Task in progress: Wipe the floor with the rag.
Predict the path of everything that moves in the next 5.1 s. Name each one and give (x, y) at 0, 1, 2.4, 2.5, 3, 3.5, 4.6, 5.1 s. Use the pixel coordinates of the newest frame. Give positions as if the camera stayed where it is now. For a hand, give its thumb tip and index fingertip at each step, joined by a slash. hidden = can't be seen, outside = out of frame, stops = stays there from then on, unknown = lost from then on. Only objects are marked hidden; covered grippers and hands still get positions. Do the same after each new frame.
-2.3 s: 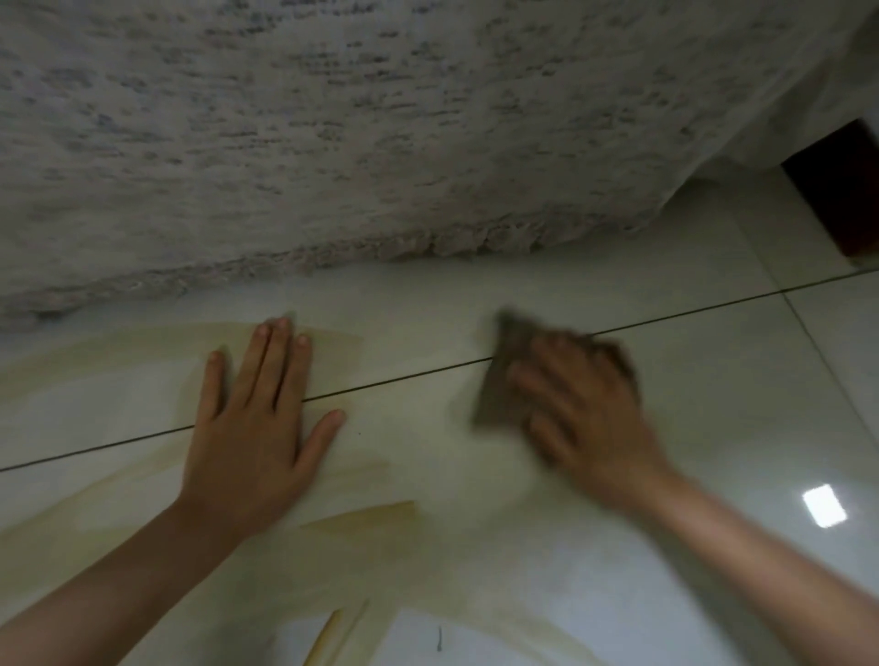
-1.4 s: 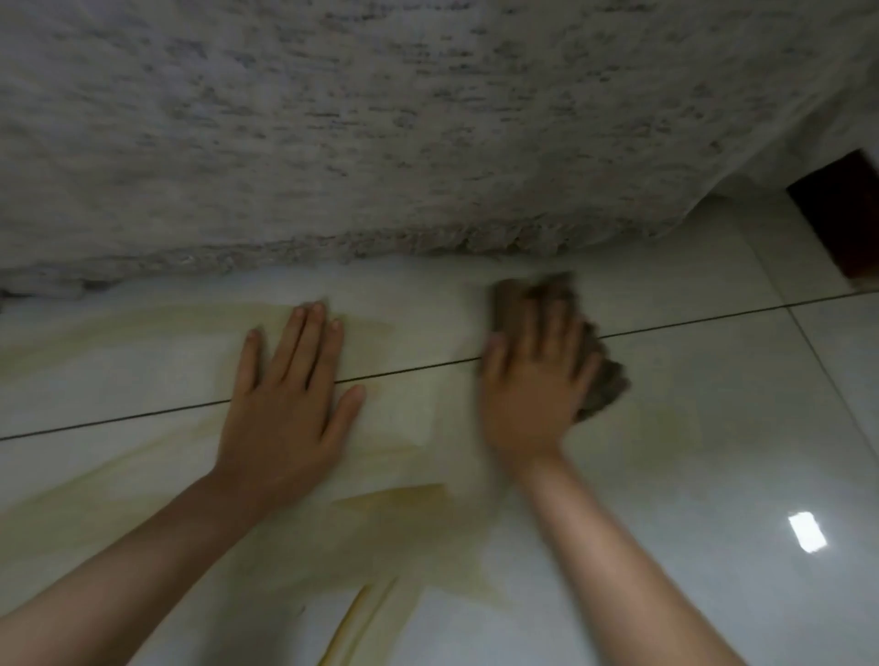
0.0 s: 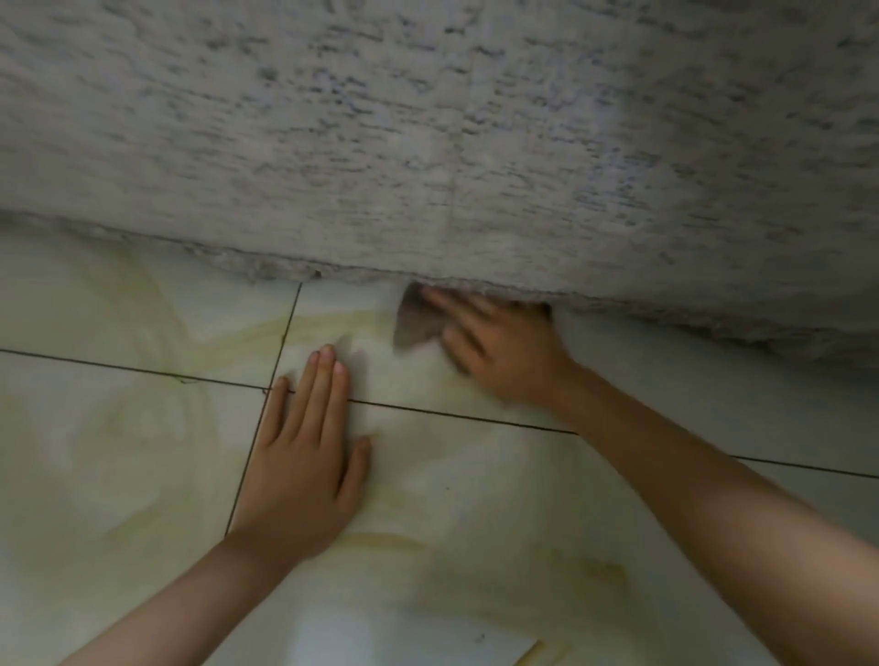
brown rag: (460, 319) (505, 591) outside outside outside outside outside (597, 554)
left hand: (366, 429)/(334, 366) (359, 440)/(352, 368) (742, 656)/(698, 507) outside/(695, 511) outside/(670, 492) outside/(703, 492) (491, 557)/(557, 508) (315, 486)/(335, 383)
right hand: (445, 328)/(436, 301) (479, 649)/(454, 568) outside outside outside outside outside (570, 589)/(584, 520)

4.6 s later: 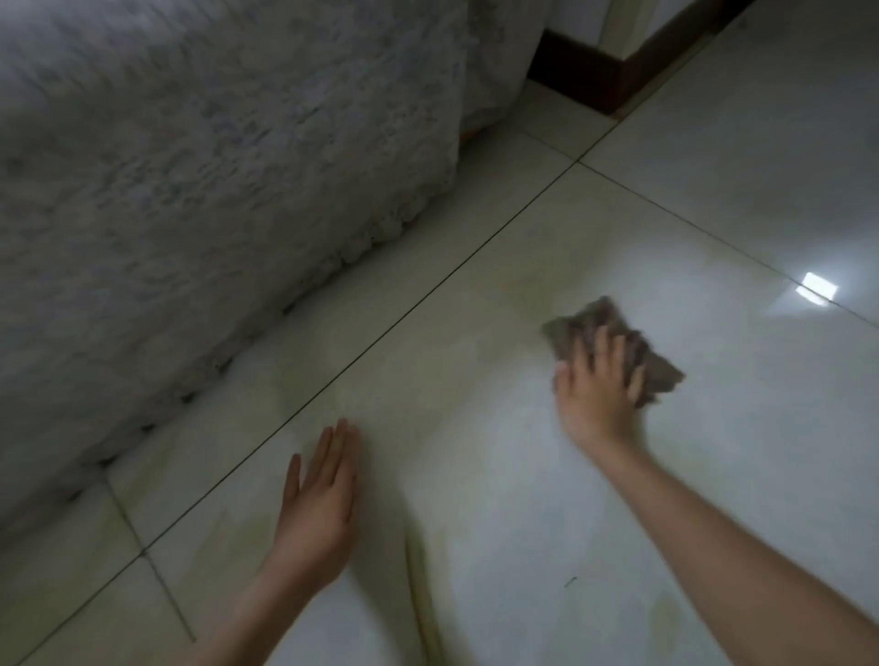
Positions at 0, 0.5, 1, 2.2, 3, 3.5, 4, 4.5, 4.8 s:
brown rag: (610, 354) (401, 413) (233, 524) (266, 559) (400, 451) (401, 522) (715, 521) (677, 409) (658, 457)
left hand: (343, 474)/(341, 418) (208, 554)/(178, 499) (143, 581)/(119, 526) (141, 576)/(111, 530) (174, 560)/(125, 521) (322, 556)/(303, 493) (420, 576)/(413, 509) (406, 565)/(407, 518) (404, 569)/(407, 526)
right hand: (564, 364)/(580, 335) (404, 442)/(385, 406) (218, 595)/(207, 558) (255, 620)/(238, 576) (373, 498)/(386, 452) (352, 578)/(356, 527) (645, 512)/(665, 480) (653, 427)/(649, 386) (604, 483)/(605, 445)

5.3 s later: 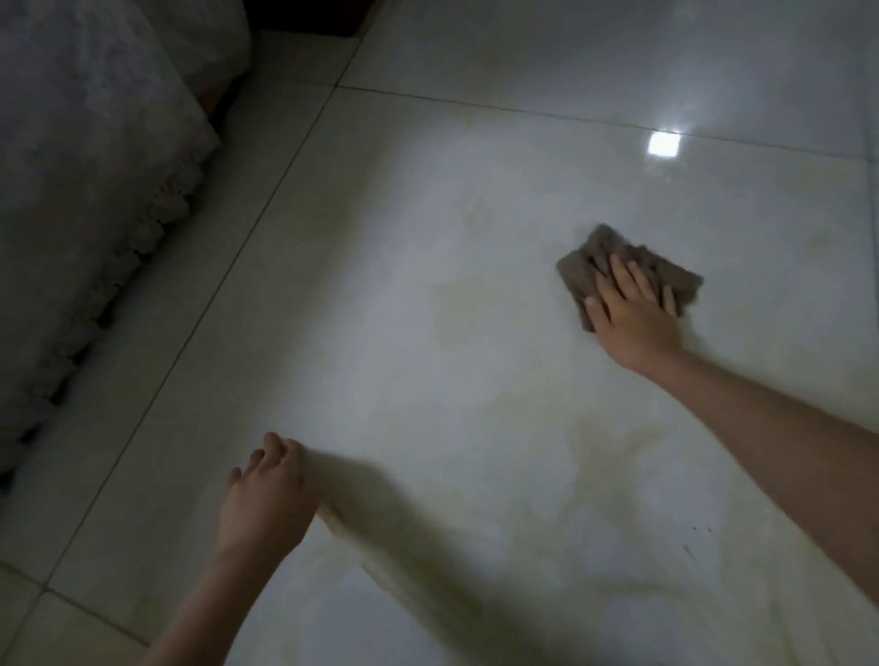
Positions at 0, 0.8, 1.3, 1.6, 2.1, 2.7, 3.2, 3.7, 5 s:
brown rag: (624, 279) (327, 353) (244, 563) (87, 469) (67, 547) (82, 567) (248, 629) (134, 554) (423, 512)
left hand: (297, 467)/(293, 446) outside/(112, 640) outside/(129, 662) outside/(130, 661) outside/(139, 664) outside outside outside (309, 553)/(285, 496)
right hand: (589, 297)/(591, 266) (323, 384)/(314, 347) (267, 588)/(236, 580) (86, 510)/(67, 482) (101, 546)/(65, 546) (108, 574)/(74, 576) outside/(246, 665) (156, 583)/(121, 565) (382, 568)/(403, 509)

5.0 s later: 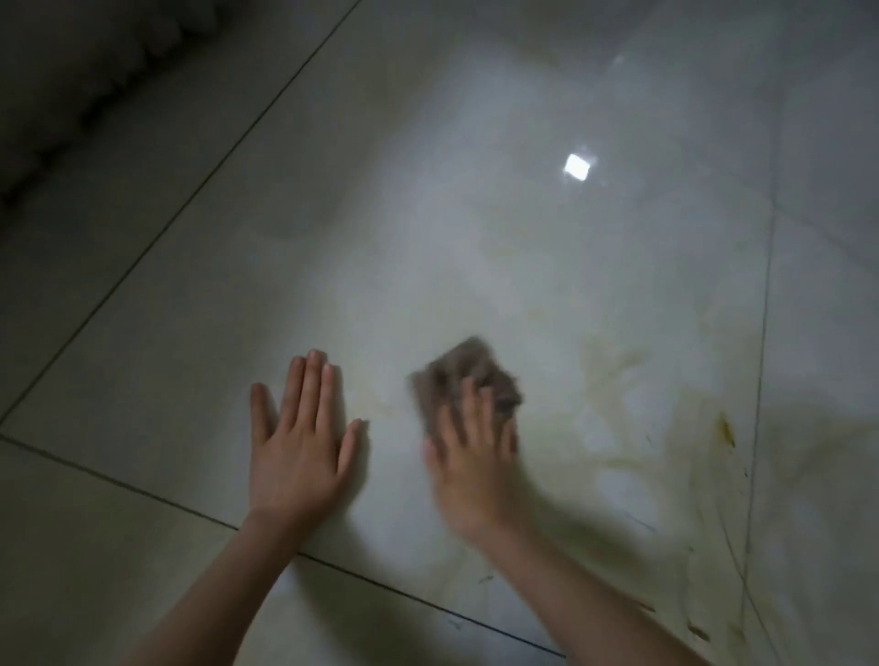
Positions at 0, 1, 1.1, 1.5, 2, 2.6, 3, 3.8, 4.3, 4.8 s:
brown rag: (464, 394) (587, 361) (696, 389) (593, 402) (741, 380) (721, 445) (714, 495) (515, 449) (413, 585) (599, 474)
left hand: (355, 419)/(323, 367) (544, 411)/(529, 352) (562, 416)/(539, 357) (572, 424)/(537, 365) (564, 423)/(532, 364) (567, 423)/(537, 364) (559, 431)/(537, 372) (334, 522)/(288, 466) (336, 531)/(294, 474) (473, 519)/(436, 453)
right hand: (425, 438)/(438, 394) (580, 389)/(575, 355) (683, 415)/(683, 385) (575, 437)/(574, 401) (722, 392)/(726, 364) (699, 465)/(691, 430) (691, 518)/(689, 476) (521, 479)/(492, 440) (408, 656)/(377, 597) (571, 498)/(578, 450)

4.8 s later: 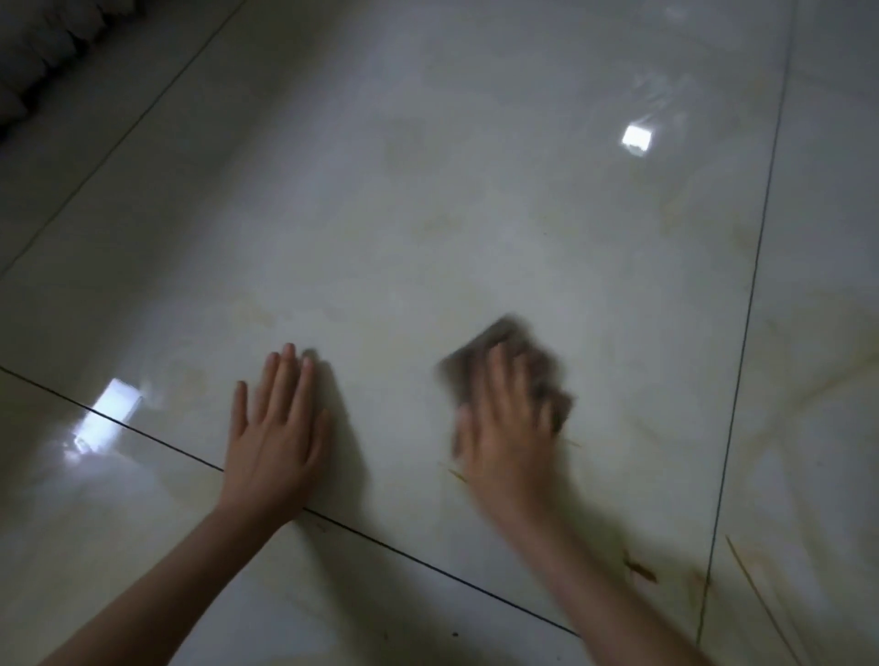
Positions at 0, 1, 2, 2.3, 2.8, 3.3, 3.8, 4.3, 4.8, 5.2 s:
brown rag: (505, 382) (676, 463) (481, 513) (683, 531) (651, 608) (557, 545) (546, 556) (595, 525) (614, 513) (609, 515)
left hand: (326, 412)/(301, 353) (397, 430)/(366, 374) (390, 421)/(368, 365) (468, 503)/(460, 425) (482, 515)/(481, 453) (462, 499)/(488, 448) (451, 488)/(445, 430) (447, 484)/(441, 428) stops
right hand: (468, 406)/(485, 359) (646, 479)/(655, 432) (459, 561)/(458, 502) (661, 557)/(664, 497) (655, 656)/(631, 590) (550, 592)/(533, 526) (514, 603)/(510, 537) (556, 575)/(578, 492) (581, 553)/(590, 491) (575, 557)/(588, 490)

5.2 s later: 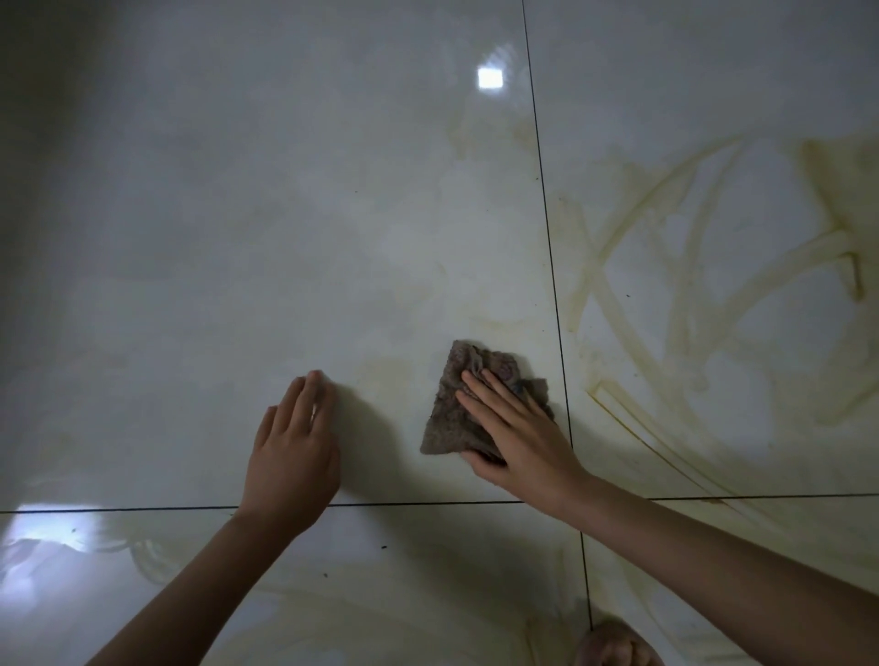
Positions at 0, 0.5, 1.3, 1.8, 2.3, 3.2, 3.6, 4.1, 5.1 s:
brown rag: (481, 401) (480, 402) (417, 343) (506, 191) (427, 145) (207, 273) (149, 378) (74, 294) (445, 15)
left hand: (328, 434)/(320, 388) (324, 435)/(322, 383) (315, 398)/(311, 375) (287, 320)/(273, 303) (227, 316)/(214, 295) (32, 436)/(9, 415) outside outside (85, 166)/(91, 122)
right hand: (464, 445)/(459, 389) (465, 449)/(460, 388) (409, 378)/(386, 340) (464, 186)/(496, 162) (423, 176)/(419, 152) (222, 287)/(196, 272) (148, 428)/(127, 384) (88, 321)/(67, 296) (413, 0)/outside

